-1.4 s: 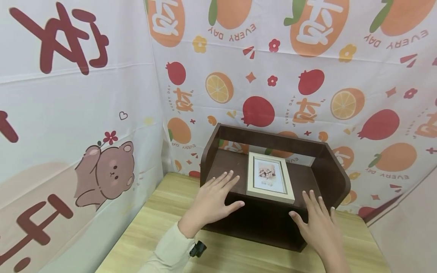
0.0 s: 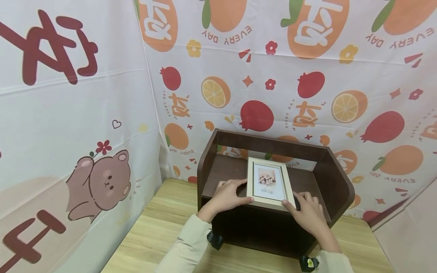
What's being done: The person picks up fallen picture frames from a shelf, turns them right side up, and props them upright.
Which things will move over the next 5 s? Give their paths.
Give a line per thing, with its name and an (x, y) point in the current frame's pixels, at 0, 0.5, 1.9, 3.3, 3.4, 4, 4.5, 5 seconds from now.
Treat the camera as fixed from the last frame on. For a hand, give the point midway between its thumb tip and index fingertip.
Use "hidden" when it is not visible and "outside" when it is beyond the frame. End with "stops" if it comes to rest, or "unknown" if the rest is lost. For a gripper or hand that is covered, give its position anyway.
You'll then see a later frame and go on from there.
cream wooden picture frame: (270, 183) (270, 181) (271, 176) (276, 169) (276, 169) (278, 171) (279, 175) (280, 175)
right hand: (277, 198) (279, 198) (281, 196) (283, 193) stops

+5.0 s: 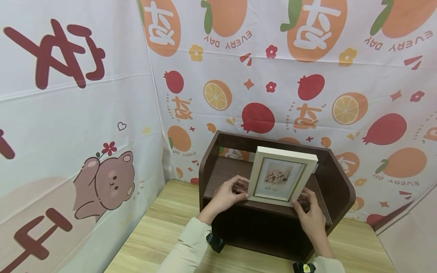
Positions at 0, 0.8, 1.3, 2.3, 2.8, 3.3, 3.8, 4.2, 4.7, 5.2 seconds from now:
left hand: (239, 190) (239, 192) (240, 194) (240, 194) (240, 194) (240, 195) (240, 196) (243, 199) (248, 202) (256, 205)
right hand: (286, 195) (283, 194) (282, 195) (288, 169) (266, 157) (260, 158) (260, 158) (262, 159) (268, 162) (277, 164)

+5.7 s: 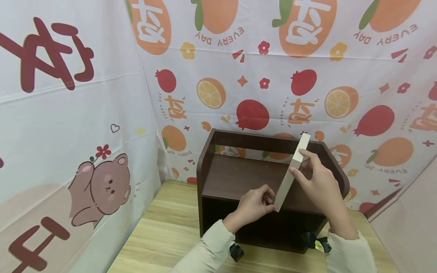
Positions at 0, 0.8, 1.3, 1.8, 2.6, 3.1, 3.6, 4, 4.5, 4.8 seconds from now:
cream wooden picture frame: (291, 171) (300, 173) (301, 172) (300, 170) (298, 169) (290, 169) (288, 169) (286, 169) (286, 170) (282, 170)
left hand: (265, 204) (278, 206) (282, 204) (282, 200) (269, 194) (258, 192) (257, 193) (258, 191) (253, 186) (251, 183)
right hand: (285, 160) (296, 160) (300, 157) (300, 157) (294, 157) (281, 158) (276, 160) (273, 160) (271, 158) (267, 155)

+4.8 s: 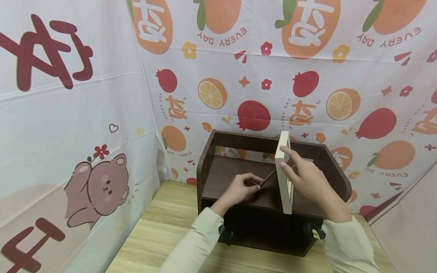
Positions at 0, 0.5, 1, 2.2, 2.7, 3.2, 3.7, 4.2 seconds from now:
cream wooden picture frame: (284, 172) (283, 172) (282, 173) (283, 172) (282, 171) (282, 172) (279, 172) (275, 172)
left hand: (251, 185) (249, 181) (246, 185) (270, 200) (264, 197) (256, 196) (248, 193) (241, 189)
right hand: (269, 157) (265, 156) (265, 156) (265, 156) (261, 154) (260, 150) (264, 144) (275, 143)

